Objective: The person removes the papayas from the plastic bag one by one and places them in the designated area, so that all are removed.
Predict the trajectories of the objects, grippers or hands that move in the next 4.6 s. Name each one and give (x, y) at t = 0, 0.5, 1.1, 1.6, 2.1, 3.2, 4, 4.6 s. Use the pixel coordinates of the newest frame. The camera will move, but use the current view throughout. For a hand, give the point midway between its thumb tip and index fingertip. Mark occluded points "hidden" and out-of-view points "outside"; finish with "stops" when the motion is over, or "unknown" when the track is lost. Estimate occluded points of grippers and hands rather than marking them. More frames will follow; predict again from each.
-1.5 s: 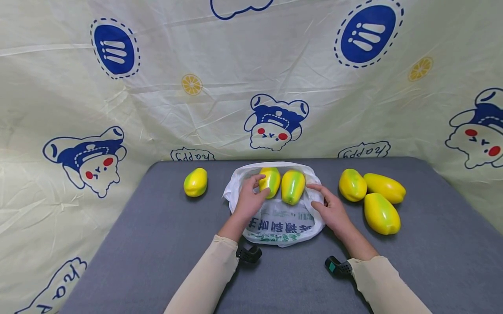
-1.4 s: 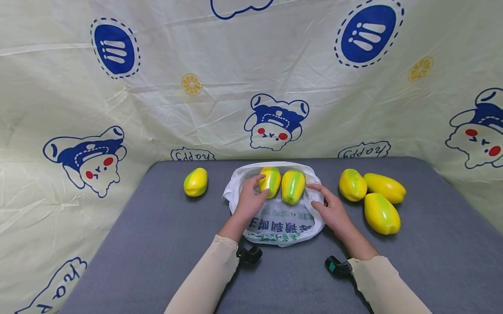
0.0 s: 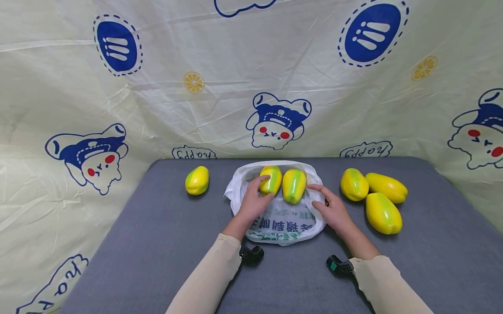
yellow-green papaya: (270, 181) (270, 180) (270, 180) (269, 180) (267, 178) (239, 145) (175, 154) (180, 173)
left hand: (280, 184) (279, 184) (277, 183) (274, 183) (272, 180) (236, 153) (180, 160) (184, 176)

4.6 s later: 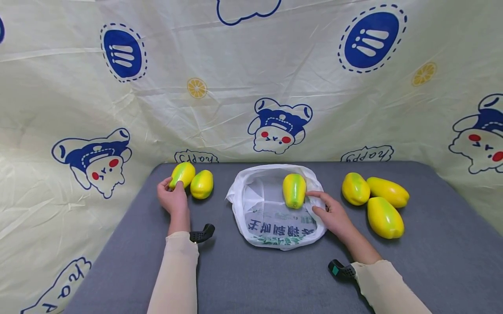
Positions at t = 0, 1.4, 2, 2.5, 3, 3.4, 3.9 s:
yellow-green papaya: (182, 176) (195, 183) stops
small yellow-green papaya: (202, 184) (217, 183) stops
left hand: (186, 179) (196, 182) (199, 165) (239, 160) (282, 173) (295, 179) (302, 184)

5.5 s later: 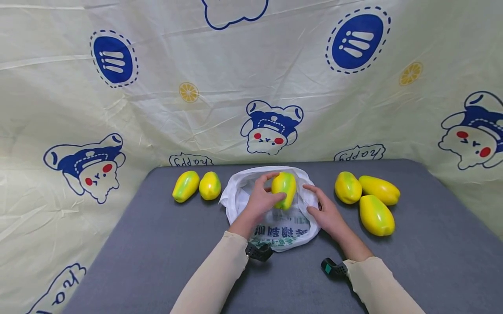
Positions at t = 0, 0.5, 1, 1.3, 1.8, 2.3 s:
yellow papaya with green stripe: (284, 190) (248, 194) (218, 203) (206, 209) (202, 216) (203, 217)
left hand: (290, 182) (254, 188) (225, 196) (214, 201) (209, 208) (211, 209)

